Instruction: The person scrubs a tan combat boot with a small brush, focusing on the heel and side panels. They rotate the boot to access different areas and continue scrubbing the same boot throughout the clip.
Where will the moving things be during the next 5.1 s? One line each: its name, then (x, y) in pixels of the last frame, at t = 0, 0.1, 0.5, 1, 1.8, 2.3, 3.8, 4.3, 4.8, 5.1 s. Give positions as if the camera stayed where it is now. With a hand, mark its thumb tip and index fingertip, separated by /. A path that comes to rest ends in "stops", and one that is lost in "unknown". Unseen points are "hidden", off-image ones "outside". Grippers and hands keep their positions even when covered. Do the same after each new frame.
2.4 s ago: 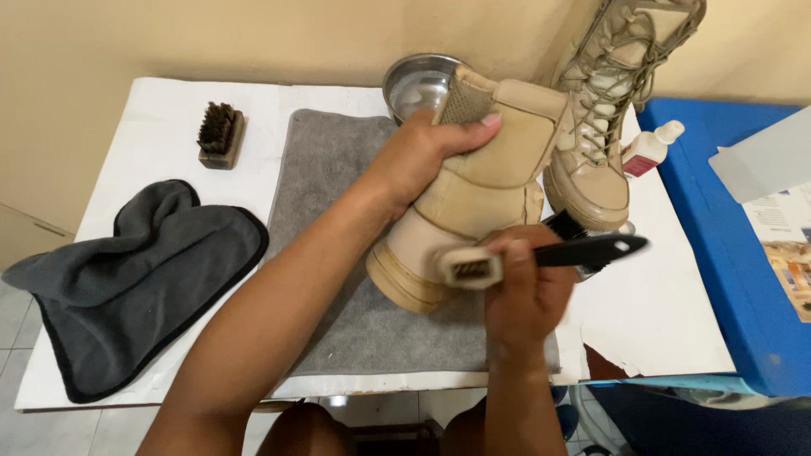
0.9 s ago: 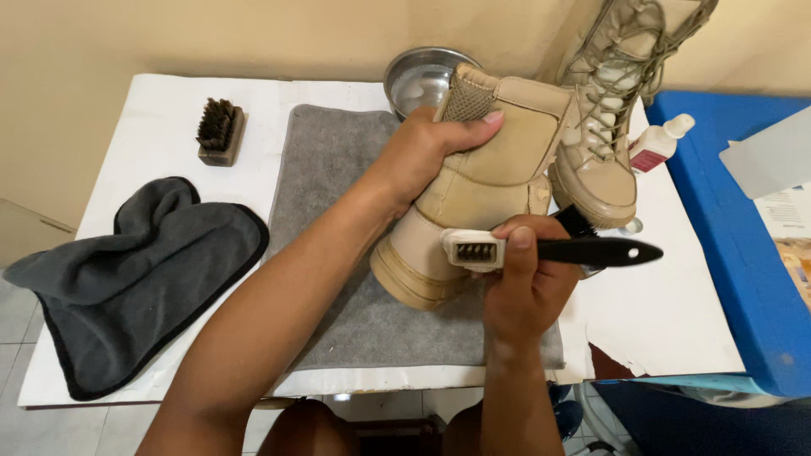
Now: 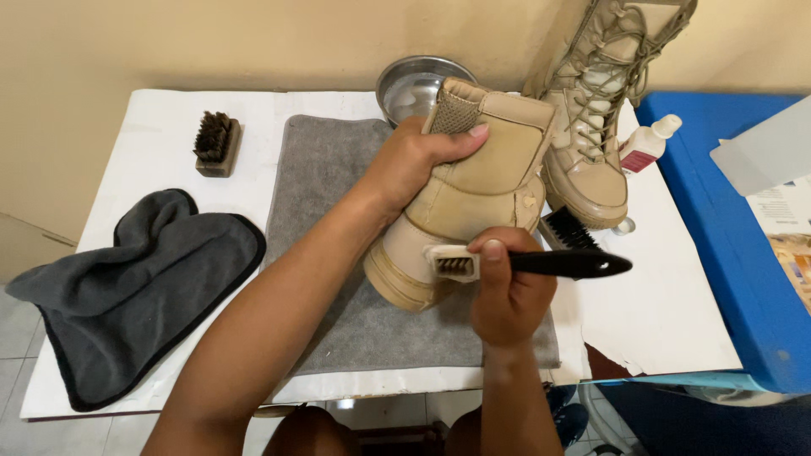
tan combat boot: (465, 203) (465, 202) (465, 202) (450, 206) (432, 205) (428, 186) (406, 193) stops
small black-handled brush with white head: (527, 262) (508, 260) (512, 261) (489, 268) (487, 259) (543, 248) (486, 196) (472, 207) (439, 228) (422, 241)
left hand: (508, 132)/(496, 143) (509, 133)/(498, 145) (504, 135)/(489, 148) (451, 143)/(458, 141) (389, 281)/(378, 185) (405, 226)/(392, 184) (383, 252)/(358, 161) (375, 206)/(373, 168) (348, 189)/(377, 163) (356, 195)/(378, 174)
right hand: (498, 237)/(474, 253) (469, 242)/(455, 260) (467, 243)/(456, 258) (457, 249)/(439, 256) (484, 246)/(458, 265) (554, 235)/(523, 247) (498, 181)/(461, 196) (446, 211)/(442, 201) (399, 228)/(393, 224) (383, 240)/(382, 237)

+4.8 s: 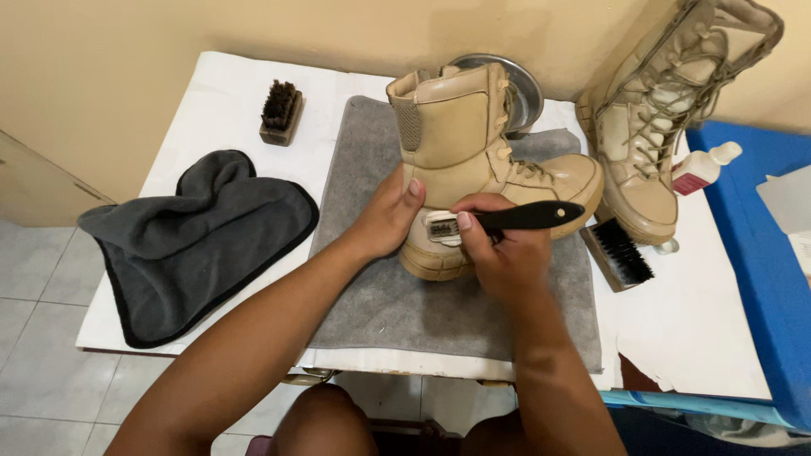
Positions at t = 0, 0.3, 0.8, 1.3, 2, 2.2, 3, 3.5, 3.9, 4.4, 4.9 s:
small black-handled brush with white head: (503, 219) (486, 229) (497, 230) (495, 226) (506, 219) (491, 222) (504, 223) (495, 223) (504, 219) (482, 230) (540, 207)
left hand: (418, 170)/(441, 151) (424, 177)/(440, 161) (431, 177)/(435, 171) (432, 176)/(441, 165) (434, 175)/(439, 170) (436, 178)/(439, 169) (440, 176)/(441, 167) (440, 182)/(444, 163) (436, 180)/(441, 162) (437, 183)/(443, 160) (447, 248)/(429, 155)
right hand: (464, 214)/(457, 209) (448, 223)/(445, 221) (464, 214)/(449, 216) (461, 220)/(454, 221) (472, 205)/(455, 208) (457, 215)/(453, 221) (467, 209)/(455, 213) (460, 215)/(455, 223) (471, 208)/(456, 213) (446, 230)/(447, 231) (535, 198)/(511, 211)

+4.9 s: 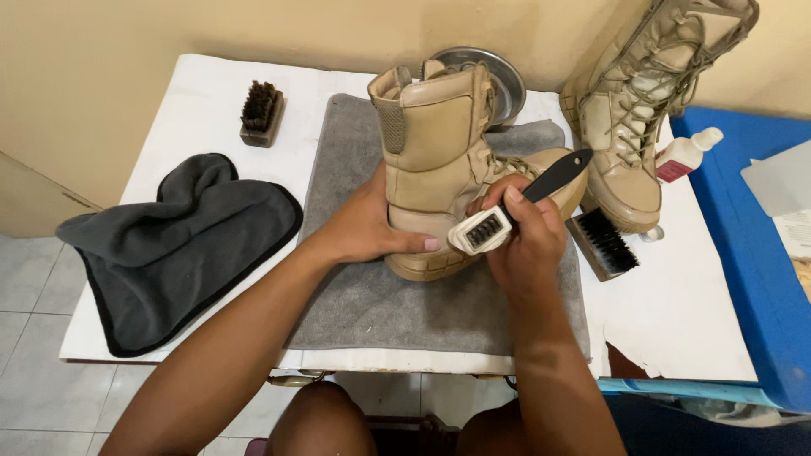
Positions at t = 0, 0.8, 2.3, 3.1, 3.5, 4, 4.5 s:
small black-handled brush with white head: (521, 200) (514, 203) (484, 226) (485, 216) (482, 223) (467, 224) (465, 228)
left hand: (430, 245)/(410, 152) (395, 181)/(407, 142) (421, 193)/(428, 185) (421, 192)/(430, 187) (423, 195)/(431, 182) (423, 193)/(423, 192) (426, 199)/(422, 193)
right hand: (515, 192)/(493, 206) (501, 198)/(480, 201) (446, 215)/(440, 219) (448, 212)/(443, 213) (445, 213)/(435, 217) (434, 224)/(434, 225) (431, 224)/(437, 233)

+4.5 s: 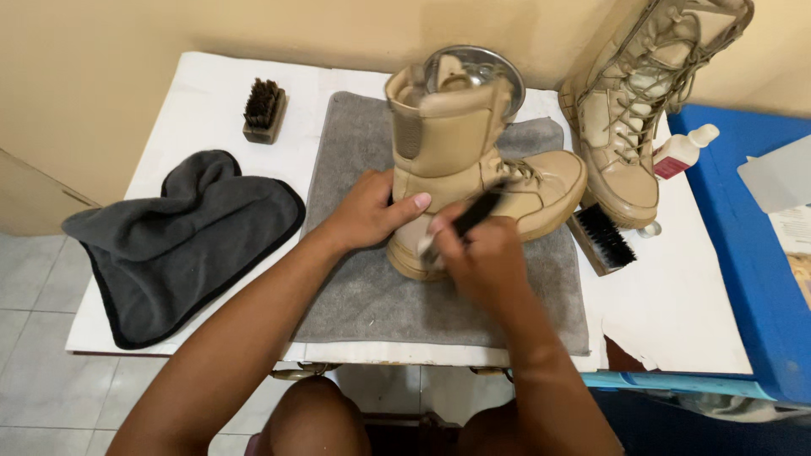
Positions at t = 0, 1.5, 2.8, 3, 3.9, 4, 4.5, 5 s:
small black-handled brush with white head: (465, 222) (465, 218) (489, 207) (461, 225) (467, 225) (485, 217) (473, 223) (472, 229)
right hand: (432, 217)/(437, 227) (431, 218)/(432, 222) (455, 200)/(445, 208) (432, 215)/(429, 225) (437, 222)/(437, 230) (454, 212)/(441, 222) (434, 219)/(431, 223) (433, 221)/(427, 225)

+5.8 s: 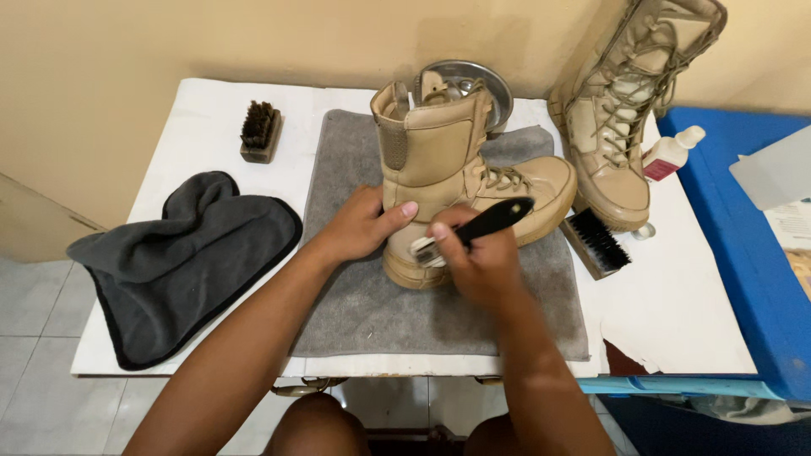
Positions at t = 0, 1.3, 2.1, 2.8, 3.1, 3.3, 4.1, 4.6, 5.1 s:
small black-handled brush with white head: (471, 231) (468, 239) (465, 241) (509, 208) (517, 206) (512, 207) (519, 193) (547, 240) (585, 256)
left hand: (420, 199)/(418, 207) (423, 202)/(412, 213) (420, 198)/(408, 213) (423, 256)/(414, 182) (409, 264)/(420, 191) (422, 234)/(414, 175) (427, 206)/(414, 170) (430, 201)/(425, 186) (386, 171)/(408, 187)
right hand: (440, 225)/(434, 234) (431, 229)/(427, 239) (429, 234)/(426, 240) (492, 197)/(474, 226) (510, 191)/(484, 221) (514, 187)/(483, 215) (525, 186)/(502, 182) (540, 240)/(527, 219) (577, 251)/(571, 224)

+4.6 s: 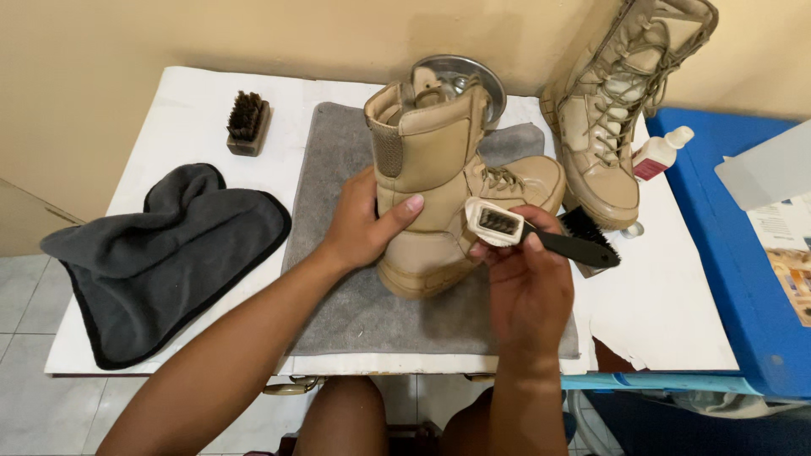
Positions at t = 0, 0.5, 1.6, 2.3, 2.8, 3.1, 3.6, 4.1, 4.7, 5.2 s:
tan combat boot: (446, 194) (435, 192) (435, 196) (478, 170) (468, 172) (460, 175) (459, 170) stops
small black-handled brush with white head: (540, 237) (578, 253) (629, 243) (619, 228) (632, 211) (558, 222) (509, 230) (513, 220) (529, 228) (488, 243)
left hand: (423, 197)/(418, 181) (379, 165)/(400, 182) (390, 194)/(404, 189) (443, 167)/(445, 169) (422, 164)/(430, 158) (416, 166)/(427, 158) (411, 160)/(424, 167) (406, 157)/(423, 153) (408, 160)/(423, 158) (401, 158)/(418, 162)
right hand: (533, 237)/(520, 215) (571, 248)/(564, 221) (654, 245)/(633, 216) (589, 236)/(634, 209) (646, 238)/(655, 199) (550, 233)/(584, 211) (508, 230)/(497, 212) (526, 239)/(535, 224) (576, 224)/(559, 216) (516, 228)/(538, 219)

